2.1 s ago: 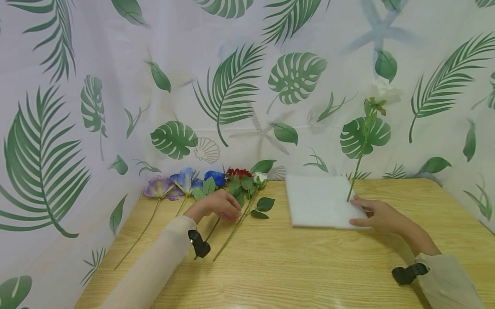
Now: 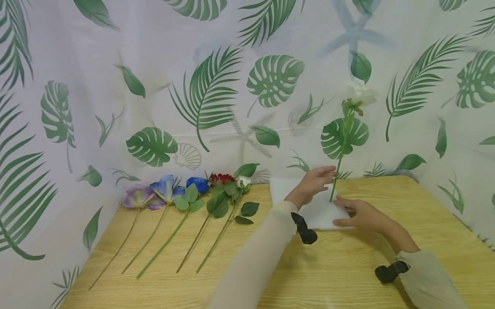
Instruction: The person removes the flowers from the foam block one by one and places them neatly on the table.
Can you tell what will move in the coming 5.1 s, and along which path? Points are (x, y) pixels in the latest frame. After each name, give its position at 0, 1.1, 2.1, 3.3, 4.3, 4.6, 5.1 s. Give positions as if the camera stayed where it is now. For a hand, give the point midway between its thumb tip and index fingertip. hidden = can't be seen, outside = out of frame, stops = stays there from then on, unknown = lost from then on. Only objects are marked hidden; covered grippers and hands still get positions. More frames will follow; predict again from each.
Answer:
large white rose with long green stem: (344, 142) (342, 144) (337, 144) (335, 143) (342, 129) (331, 131) (320, 135)
left hand: (336, 171) (338, 175) (336, 176) (335, 174) (340, 164) (331, 164) (317, 166)

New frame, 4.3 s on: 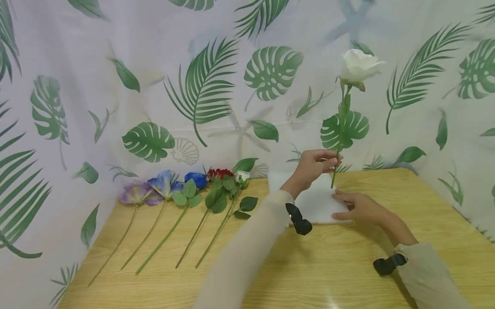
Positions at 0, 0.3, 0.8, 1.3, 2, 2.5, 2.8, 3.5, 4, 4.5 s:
large white rose with long green stem: (342, 123) (331, 125) (319, 129) (297, 136) (277, 146) (267, 159) (263, 167) (253, 190) (251, 201) (249, 207)
left hand: (339, 158) (330, 158) (316, 161) (295, 165) (275, 173) (265, 183) (261, 189) (252, 205) (250, 214) (249, 219)

